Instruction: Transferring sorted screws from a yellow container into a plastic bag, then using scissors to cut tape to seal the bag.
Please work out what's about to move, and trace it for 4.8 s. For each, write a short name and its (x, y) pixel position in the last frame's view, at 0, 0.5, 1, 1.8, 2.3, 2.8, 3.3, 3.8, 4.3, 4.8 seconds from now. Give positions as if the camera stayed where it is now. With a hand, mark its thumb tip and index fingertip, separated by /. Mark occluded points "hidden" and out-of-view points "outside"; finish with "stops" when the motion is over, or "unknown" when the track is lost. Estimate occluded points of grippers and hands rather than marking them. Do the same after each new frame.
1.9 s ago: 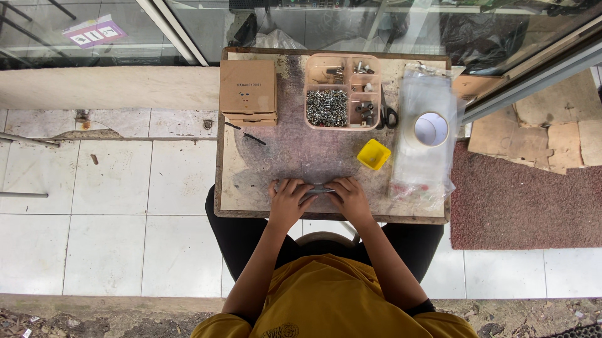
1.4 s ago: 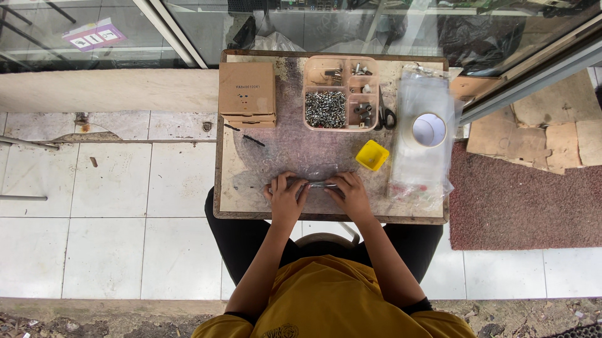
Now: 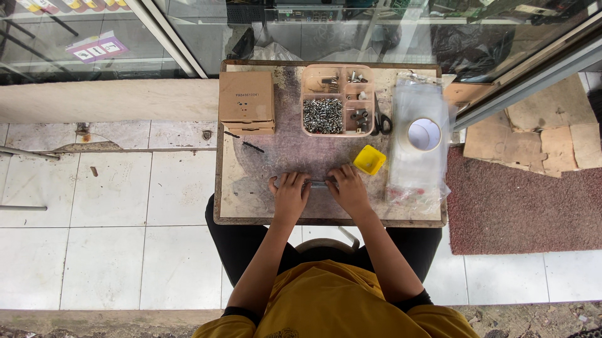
roll of clear tape: (424, 134) (425, 133) (395, 145) (330, 167) (340, 183) (337, 183) (327, 184) (341, 184) (323, 187) (322, 181)
left hand: (309, 183)/(309, 177) (301, 196)/(302, 191) (308, 196)/(311, 191) (324, 191)/(322, 187) (330, 209)/(332, 206) (328, 204)/(328, 200) (311, 192)/(314, 187) (333, 201)/(332, 199) (309, 189)/(313, 188) (316, 192)/(314, 187)
right hand: (329, 182)/(330, 175) (416, 157)/(422, 147) (393, 168)/(400, 163) (348, 194)/(349, 181) (359, 204)/(356, 190) (364, 198)/(353, 193) (340, 203)/(342, 199) (356, 183)/(348, 179) (334, 205)/(335, 203) (335, 198)/(336, 196)

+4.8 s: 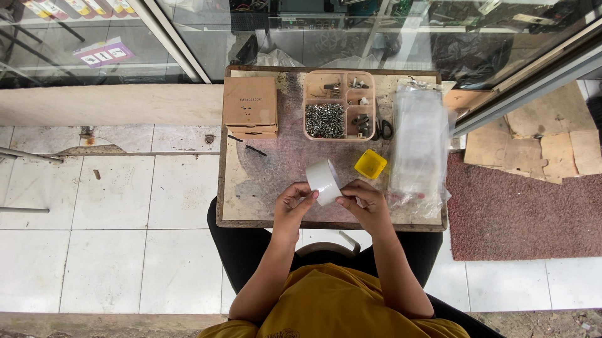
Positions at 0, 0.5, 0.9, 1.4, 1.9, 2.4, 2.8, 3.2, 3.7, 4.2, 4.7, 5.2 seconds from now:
roll of clear tape: (324, 181) (324, 185) (315, 176) (312, 176) (317, 186) (327, 175) (311, 183) (306, 188) (295, 189) (294, 191) (298, 193) (300, 191)
left hand: (318, 193)/(316, 187) (314, 178)/(317, 183) (299, 169)/(302, 174) (296, 169)/(300, 173) (308, 183)/(309, 189) (316, 189)/(301, 185) (314, 194)/(317, 195) (316, 199)/(314, 203) (305, 198)/(303, 203) (305, 198)/(304, 204) (309, 201)/(305, 204) (310, 202)/(306, 203)
right hand: (337, 199)/(338, 197) (344, 189)/(341, 192) (332, 193)/(329, 186) (324, 197)/(324, 192) (354, 177)/(353, 163) (339, 189)/(335, 186) (335, 192)/(331, 182) (328, 194)/(322, 188) (318, 192)/(313, 189) (318, 193)/(310, 189) (319, 198)/(312, 193) (322, 197)/(320, 197)

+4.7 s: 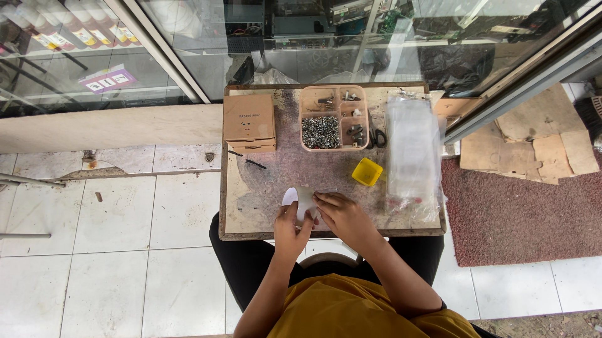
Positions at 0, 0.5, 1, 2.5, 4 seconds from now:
roll of clear tape: (300, 205) (303, 203) (309, 207) (317, 201) (331, 213)
left hand: (311, 212)/(307, 215) (313, 213)/(308, 214) (316, 216)/(315, 222) (332, 218)/(325, 222) (340, 216)/(337, 215)
right hand: (321, 208)/(314, 203) (324, 207)/(322, 207) (329, 207)/(331, 209) (342, 196)/(342, 197) (342, 206)/(343, 202)

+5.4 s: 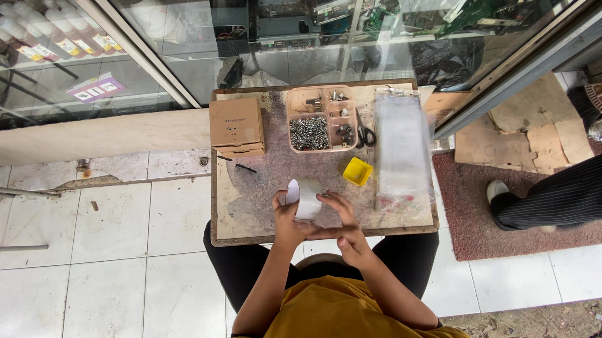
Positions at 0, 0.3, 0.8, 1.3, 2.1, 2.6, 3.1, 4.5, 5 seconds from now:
roll of clear tape: (305, 198) (297, 202) (302, 201) (304, 197) (308, 196) (309, 196) (309, 197) (287, 191) (286, 197)
black-handled scissors: (363, 131) (363, 131) (367, 126) (376, 214) (351, 238) (349, 240) (349, 240) (383, 163) (383, 163)
left hand: (325, 219)/(306, 206) (314, 223)/(303, 215) (319, 225)/(304, 220) (326, 251)/(308, 210) (329, 255)/(309, 212) (330, 251)/(311, 211) (331, 254)/(310, 214) (324, 242)/(298, 197) (323, 245)/(297, 205)
right hand: (343, 242)/(308, 234) (376, 153)/(374, 148) (361, 141)/(372, 134) (376, 227)/(361, 217) (367, 260)/(332, 244) (360, 261)/(331, 247) (357, 261)/(336, 251) (352, 201)/(347, 198) (318, 244)/(318, 241)

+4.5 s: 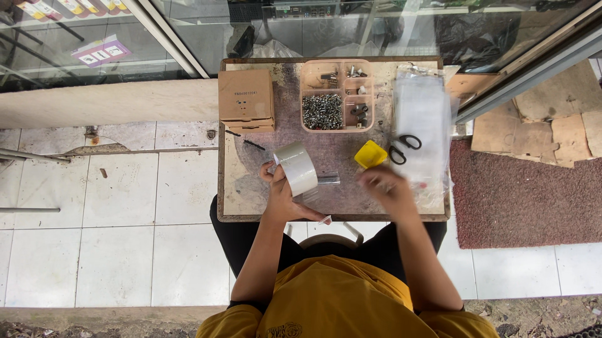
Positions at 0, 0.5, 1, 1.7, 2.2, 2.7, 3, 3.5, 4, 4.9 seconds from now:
rolled clear plastic bag of screws: (325, 179) (325, 179) (325, 179) (325, 179) (315, 186) (317, 197) (322, 195) (319, 193) (321, 192) (320, 188)
roll of clear tape: (295, 169) (294, 175) (262, 160) stops
left hand: (331, 224)/(307, 177) (330, 227)/(305, 184) (294, 179)/(265, 162) (297, 178)/(271, 164) (323, 191)/(320, 184) (320, 183)/(318, 181) (322, 187)/(319, 182) (321, 188)/(318, 185) (321, 189)/(317, 186) (314, 188)/(314, 187)
right hand: (362, 183)/(358, 180) (324, 225)/(324, 222) (339, 180)/(343, 168) (339, 173)/(333, 160) (336, 176)/(327, 156) (337, 177)/(326, 159) (335, 179)/(326, 164) (333, 184)/(321, 169) (328, 186)/(323, 171) (330, 193)/(327, 185)

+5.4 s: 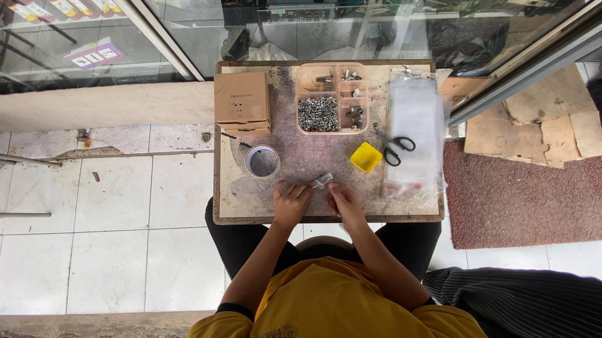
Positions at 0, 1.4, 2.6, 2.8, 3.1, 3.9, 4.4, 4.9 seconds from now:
rolled clear plastic bag of screws: (317, 183) (317, 181) (319, 183) (318, 188) (316, 187) (315, 181) (317, 179) (303, 173)
left hand: (312, 188)/(312, 189) (312, 187)/(310, 185) (326, 192)/(325, 186) (324, 191)/(325, 187) (319, 192)/(318, 189) (316, 191)/(316, 189) (313, 192)/(316, 189) (302, 195)/(294, 205)
right hand: (331, 184)/(325, 188) (316, 184)/(319, 186) (319, 182)/(319, 182) (316, 180)/(317, 180) (314, 175)/(315, 176) (315, 176)/(318, 178) (313, 176)/(310, 186) (298, 173)/(300, 171)

